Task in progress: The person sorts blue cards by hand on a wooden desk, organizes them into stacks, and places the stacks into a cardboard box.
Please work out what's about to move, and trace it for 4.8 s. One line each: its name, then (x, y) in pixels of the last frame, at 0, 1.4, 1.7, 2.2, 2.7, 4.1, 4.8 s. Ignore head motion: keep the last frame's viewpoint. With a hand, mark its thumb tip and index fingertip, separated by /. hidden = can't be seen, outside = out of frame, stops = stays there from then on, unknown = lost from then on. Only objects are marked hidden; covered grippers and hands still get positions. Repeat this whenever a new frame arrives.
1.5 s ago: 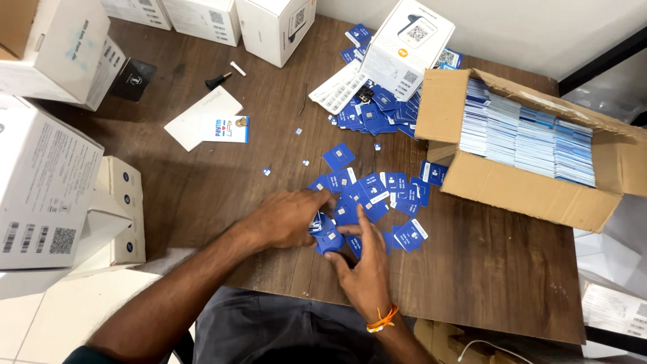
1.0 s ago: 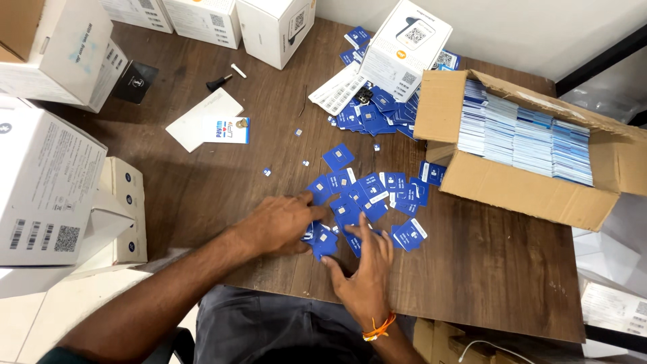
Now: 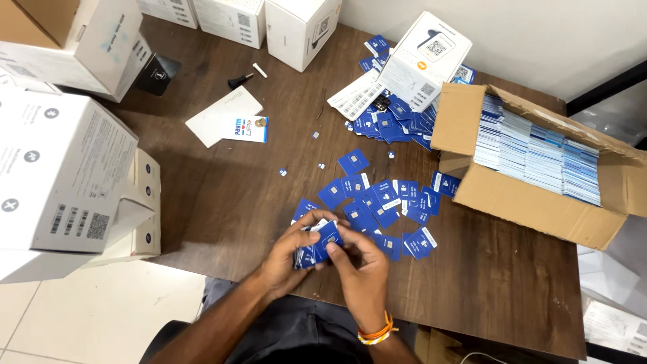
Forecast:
stack of blue cards: (318, 244) (312, 246) (334, 220) (355, 197) (377, 198) (381, 206) (360, 197)
left hand: (314, 233)/(331, 220) (326, 241)/(334, 219) (346, 237)/(346, 222) (376, 215)/(359, 184) (393, 218)/(370, 190) (389, 221)/(371, 200) (379, 212)/(374, 193)
right hand: (331, 246)/(335, 228) (309, 283)/(357, 205) (383, 229)/(436, 182) (378, 225)/(415, 191) (383, 227)/(416, 193) (388, 224)/(411, 189) (368, 211)/(371, 189)

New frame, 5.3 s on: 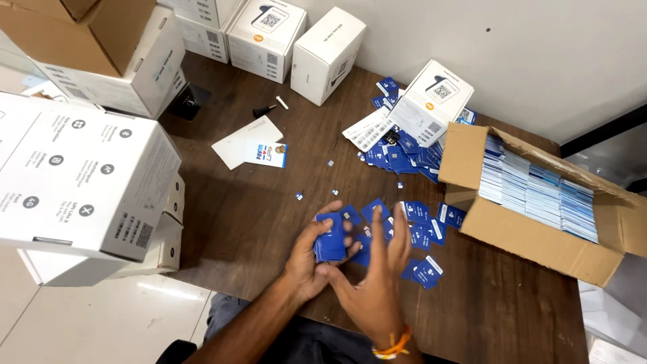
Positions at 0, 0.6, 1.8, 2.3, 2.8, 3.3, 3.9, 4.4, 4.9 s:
stack of blue cards: (330, 238) (355, 255) (432, 269) (483, 211) (496, 159) (509, 142) (549, 175) (523, 195) (521, 195)
left hand: (328, 222)/(340, 206) (348, 226)/(373, 236) (446, 279)/(445, 240) (497, 226)/(494, 177) (510, 169)/(516, 131) (504, 156)/(525, 130) (542, 185)/(578, 157) (534, 201)/(533, 181) (520, 185)/(535, 171)
right hand: (317, 268)/(378, 209) (344, 281)/(380, 208) (424, 275)/(473, 232) (506, 248)/(607, 207) (518, 178)/(556, 129) (522, 180)/(544, 132) (579, 213)/(581, 180) (564, 233)/(558, 215) (566, 233)/(563, 214)

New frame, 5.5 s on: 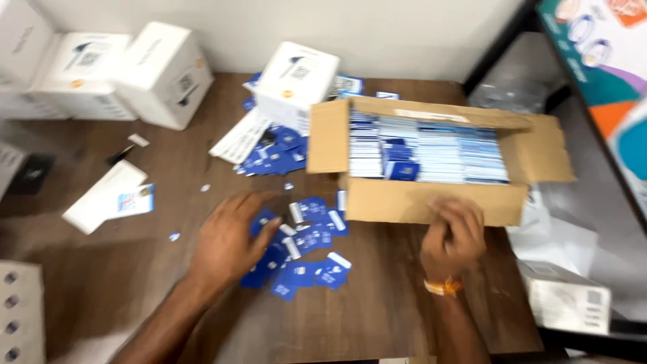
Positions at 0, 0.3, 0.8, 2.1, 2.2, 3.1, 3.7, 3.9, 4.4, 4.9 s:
stack of blue cards: hidden (294, 271) (297, 273) (324, 277) (324, 278) (292, 286) (286, 286) (279, 250) (273, 158) (288, 157)
white barcode label sheet: (241, 135) (241, 135) (241, 135) (241, 135) (241, 135) (241, 135) (241, 135) (241, 135) (232, 128) (228, 119)
left hand: (279, 219)/(270, 192) (249, 284)/(215, 240) (279, 287)/(260, 242) (311, 296)/(306, 265) (313, 295)/(309, 266) (296, 260)/(315, 257) (289, 290)/(307, 284) (291, 258)/(296, 245) (260, 161)/(274, 140) (274, 162)/(272, 132)
right hand: (441, 217)/(431, 204) (310, 283)/(330, 237) (319, 293)/(337, 255) (338, 288)/(345, 258) (332, 284)/(339, 255) (299, 274)/(300, 248) (274, 317)/(290, 253) (286, 295)/(313, 238) (271, 181)/(292, 134) (289, 180)/(306, 144)

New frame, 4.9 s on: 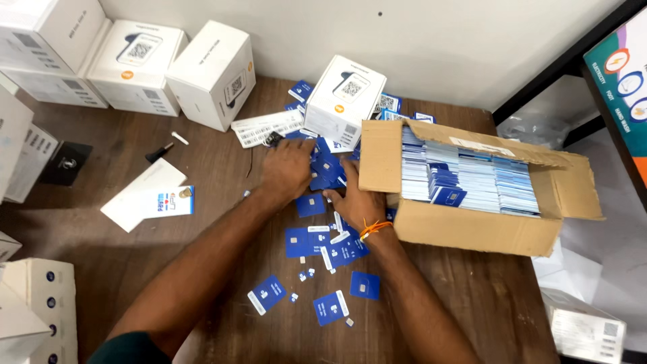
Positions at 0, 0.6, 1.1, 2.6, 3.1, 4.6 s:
stack of blue cards: (326, 169) (341, 173) (337, 175) (278, 204) (273, 201) (268, 205)
left hand: (310, 173)/(310, 142) (336, 176)/(313, 155) (336, 178)/(321, 156) (289, 197)/(293, 173) (241, 173)/(267, 158) (268, 180)/(283, 170)
right hand: (325, 193)/(345, 157) (336, 189)/(351, 159) (335, 194)/(350, 157) (267, 251)/(304, 172) (308, 216)/(316, 184) (260, 253)/(305, 175)

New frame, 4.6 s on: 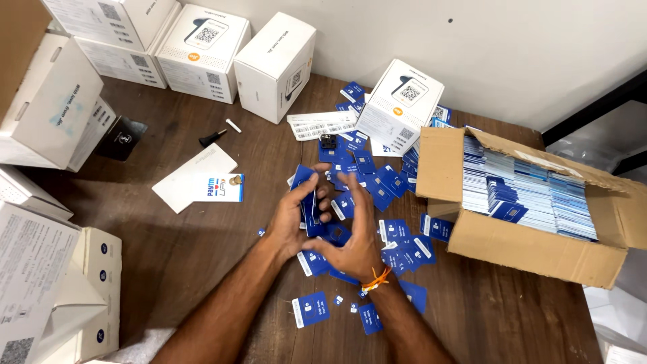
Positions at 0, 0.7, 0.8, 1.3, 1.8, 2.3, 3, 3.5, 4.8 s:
stack of blue cards: (309, 202) (328, 212) (327, 211) (325, 213) (326, 215) (327, 224) (293, 184) (350, 182) (313, 226)
left hand: (314, 176)/(327, 168) (340, 208)/(347, 210) (344, 211)/(347, 212) (326, 188)/(345, 198) (344, 232)/(352, 203) (343, 221)/(345, 230) (316, 185)/(310, 182) (359, 188)/(328, 166) (321, 206)/(331, 200)
right hand: (303, 250)/(357, 174) (306, 259)/(365, 173) (308, 253)/(362, 173) (311, 237)/(367, 174) (347, 220)/(368, 167) (351, 218)/(342, 202) (338, 211)/(374, 152) (352, 209)/(381, 160) (310, 268)/(336, 170)

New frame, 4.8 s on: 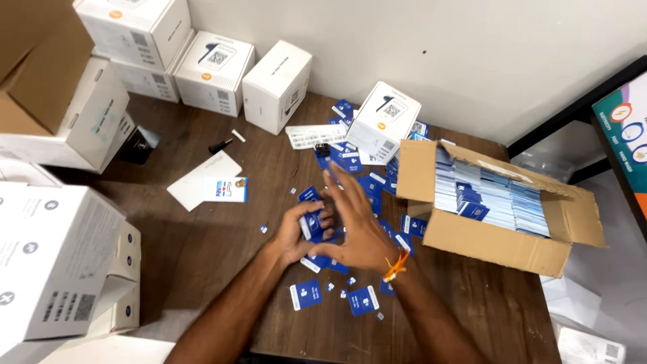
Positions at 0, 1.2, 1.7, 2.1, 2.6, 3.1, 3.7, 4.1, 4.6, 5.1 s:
stack of blue cards: (311, 220) (320, 222) (362, 199) (367, 200) (343, 226) (316, 241) (295, 255) (295, 268) (294, 269) (294, 263)
left hand: (318, 204)/(327, 199) (334, 220)/(343, 200) (374, 206)/(359, 183) (373, 205)/(357, 193) (342, 229)/(348, 216) (310, 242)/(331, 229) (294, 238)/(307, 228) (273, 229)/(311, 248) (282, 238)/(312, 237) (292, 258)/(300, 228)
right hand: (309, 251)/(331, 170) (319, 254)/(367, 190) (372, 216)/(391, 197) (378, 214)/(392, 200) (331, 294)/(388, 199) (303, 273)/(328, 192) (297, 295)/(323, 203) (288, 300)/(315, 211) (295, 293)/(309, 218) (313, 271)/(326, 242)

